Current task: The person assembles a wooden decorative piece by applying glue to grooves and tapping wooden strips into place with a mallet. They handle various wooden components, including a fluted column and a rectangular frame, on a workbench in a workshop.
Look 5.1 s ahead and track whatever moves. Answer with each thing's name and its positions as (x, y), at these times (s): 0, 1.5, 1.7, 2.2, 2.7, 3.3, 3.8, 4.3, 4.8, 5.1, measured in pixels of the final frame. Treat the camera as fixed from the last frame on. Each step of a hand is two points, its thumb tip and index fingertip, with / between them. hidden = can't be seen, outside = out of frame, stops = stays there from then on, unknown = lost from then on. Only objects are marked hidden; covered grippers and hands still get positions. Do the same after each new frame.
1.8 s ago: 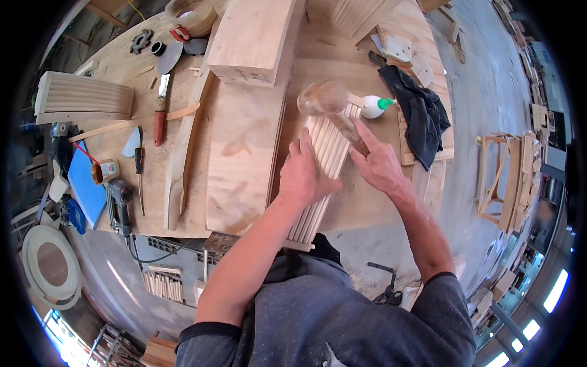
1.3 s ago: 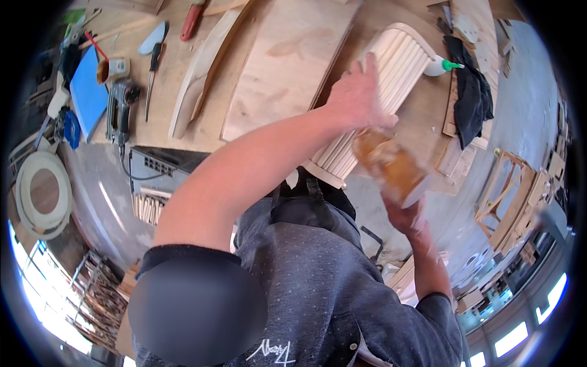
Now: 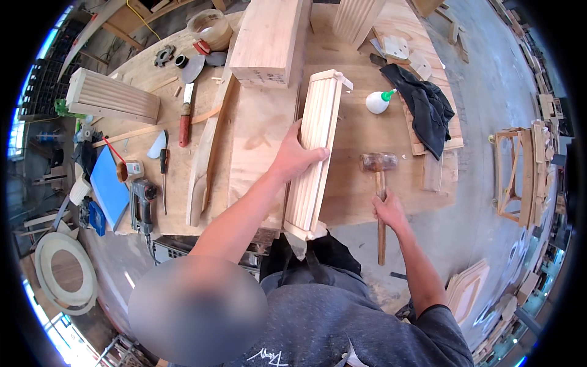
fluted wooden column assembly: (315, 154) (282, 163) (283, 166) (281, 166) (272, 158) (274, 162) (275, 161) (278, 162) (281, 163) (282, 165)
left hand: (326, 153)/(308, 123) (263, 137)/(273, 125) (265, 137)/(272, 122) (280, 155)/(272, 124) (265, 152)/(264, 124) (264, 149)/(264, 123) (266, 146)/(267, 124) (270, 143)/(269, 125) stops
right hand: (376, 199)/(381, 196) (300, 173)/(304, 162) (302, 173)/(306, 161) (299, 166)/(302, 159) (293, 170)/(305, 153) (268, 261)/(288, 247) (257, 245)/(259, 246) (259, 247)/(257, 243) (252, 251)/(268, 246) (255, 251)/(259, 245)

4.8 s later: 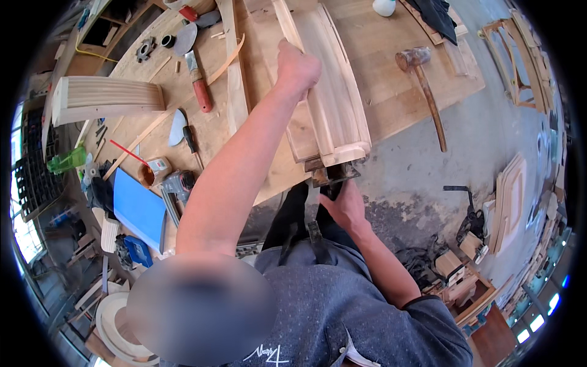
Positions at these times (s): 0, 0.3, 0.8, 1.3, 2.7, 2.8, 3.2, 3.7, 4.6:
fluted wooden column assembly: (327, 78) (329, 79) (324, 75) (328, 74) (319, 61) stops
metal vise handle: (332, 190) (335, 188) (334, 187) (337, 189) (357, 163) (363, 156) (392, 136) (379, 148) (357, 166)
grooved wooden strips: hidden hidden hidden hidden (249, 277) (249, 277) (249, 277) (248, 276) (213, 316)
left hand: (310, 63)/(294, 50) (312, 63)/(294, 49) (314, 60)/(299, 47) (315, 63)/(295, 46) (319, 268)/(317, 268) (315, 269)/(313, 270) (282, 266)/(280, 269) (267, 265)/(268, 268) (232, 307)/(228, 296)
right hand: (327, 194)/(339, 183) (331, 192)/(330, 186) (324, 190)/(335, 184) (327, 197)/(328, 187) (345, 165)/(343, 157) (350, 161)/(349, 154) (367, 143)/(366, 140) (356, 157)/(358, 154) (353, 171)/(357, 175)

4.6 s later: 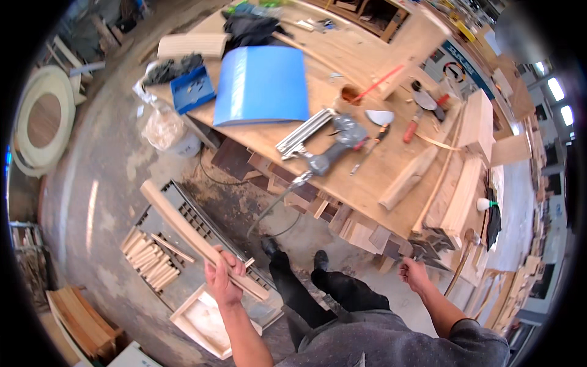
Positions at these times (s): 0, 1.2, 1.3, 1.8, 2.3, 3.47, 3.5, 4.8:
grooved wooden strips: (204, 244) (317, 91) (318, 88) (331, 83) (335, 92) (359, 87) stops
red-handled glue brush: (376, 85) (380, 86) (380, 87) (383, 98) (396, 90) (404, 79) (404, 79) (413, 84)
left hand: (218, 262)/(219, 246) (296, 122)/(304, 126) (298, 120)/(305, 122) (311, 120)/(317, 123) (312, 108)/(329, 119) (331, 115)/(341, 127) (330, 115)/(341, 127) (337, 126)/(342, 137)
right hand: (405, 262)/(402, 268) (369, 88)/(367, 92) (370, 88)/(367, 93) (388, 93)/(383, 99) (405, 89)/(398, 90) (409, 75)/(404, 78) stops

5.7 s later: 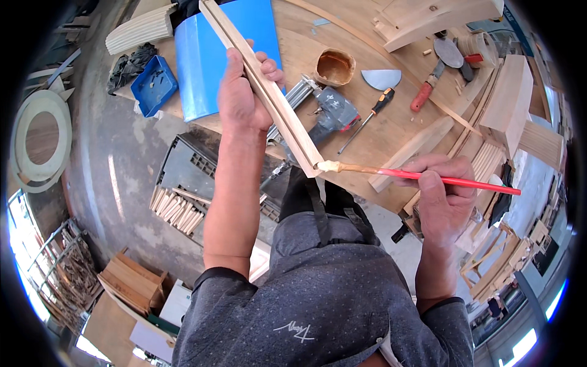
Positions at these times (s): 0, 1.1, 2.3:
grooved wooden strips: (263, 84) (260, 82) (338, 104)
red-handled glue brush: (419, 176) (431, 197) (513, 183)
left hand: (228, 51)/(253, 42) (229, 52)/(246, 41) (333, 72)/(342, 69)
right hand: (426, 173)/(431, 170) (401, 189)/(406, 186) (509, 174)/(511, 173)

